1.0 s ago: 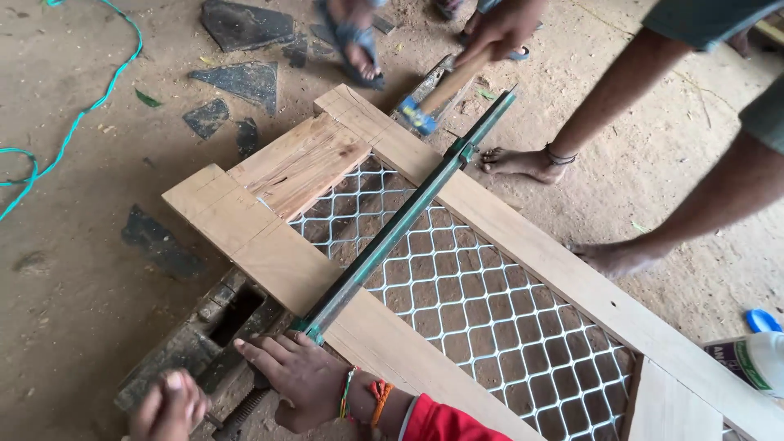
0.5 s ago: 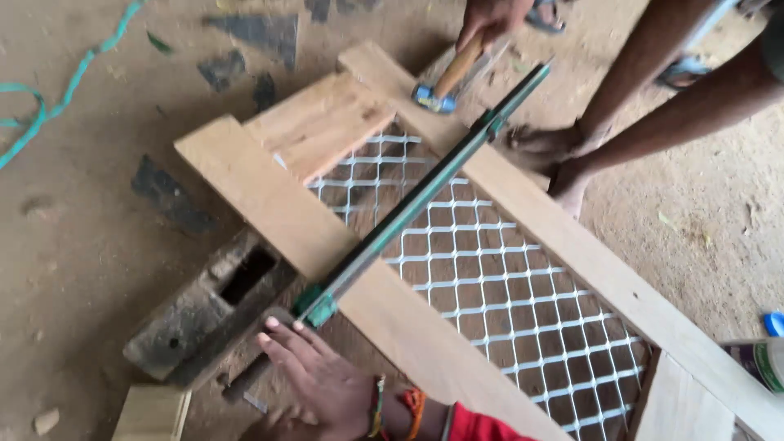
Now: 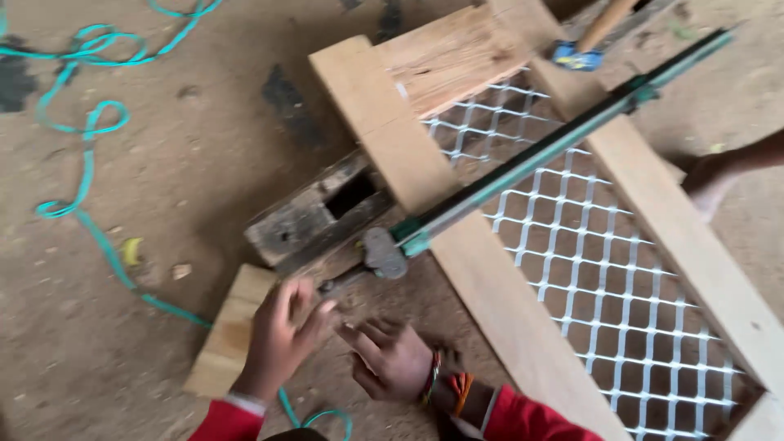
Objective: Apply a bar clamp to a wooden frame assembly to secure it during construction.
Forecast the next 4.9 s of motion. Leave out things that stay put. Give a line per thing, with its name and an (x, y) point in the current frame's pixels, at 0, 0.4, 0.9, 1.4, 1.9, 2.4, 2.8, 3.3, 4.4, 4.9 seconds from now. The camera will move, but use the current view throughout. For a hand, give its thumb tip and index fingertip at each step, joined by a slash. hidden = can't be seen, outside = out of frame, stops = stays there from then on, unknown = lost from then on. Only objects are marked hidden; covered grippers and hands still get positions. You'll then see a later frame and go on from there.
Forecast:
green metal bar clamp: (521, 169) (506, 187) (499, 195) (502, 194) (505, 193) (520, 185) (522, 188) (517, 185) (490, 215) (485, 210)
left hand: (328, 301)/(308, 299) (318, 257)/(319, 259) (380, 387)/(368, 353) (331, 305)/(330, 322) (335, 298)/(328, 291) (339, 304)/(334, 298) (350, 371)/(371, 346) (371, 388)/(370, 351) (337, 296)/(356, 301) (364, 338)/(364, 326)
right hand: (359, 362)/(337, 321) (339, 381)/(334, 331) (375, 401)/(367, 381) (364, 373)/(371, 325) (357, 356)/(355, 321) (345, 335)/(356, 307) (383, 426)/(377, 409) (364, 385)/(330, 328) (373, 365)/(348, 353) (362, 358)/(355, 354)

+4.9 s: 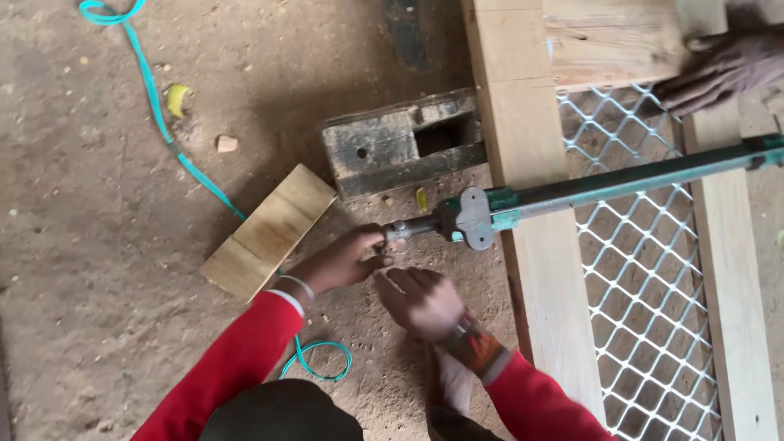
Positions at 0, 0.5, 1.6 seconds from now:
left hand: (394, 261)/(397, 250) (390, 243)/(393, 225) (412, 271)/(416, 256)
right hand: (387, 279)/(381, 273) (402, 233)/(393, 202) (393, 284)/(382, 266)

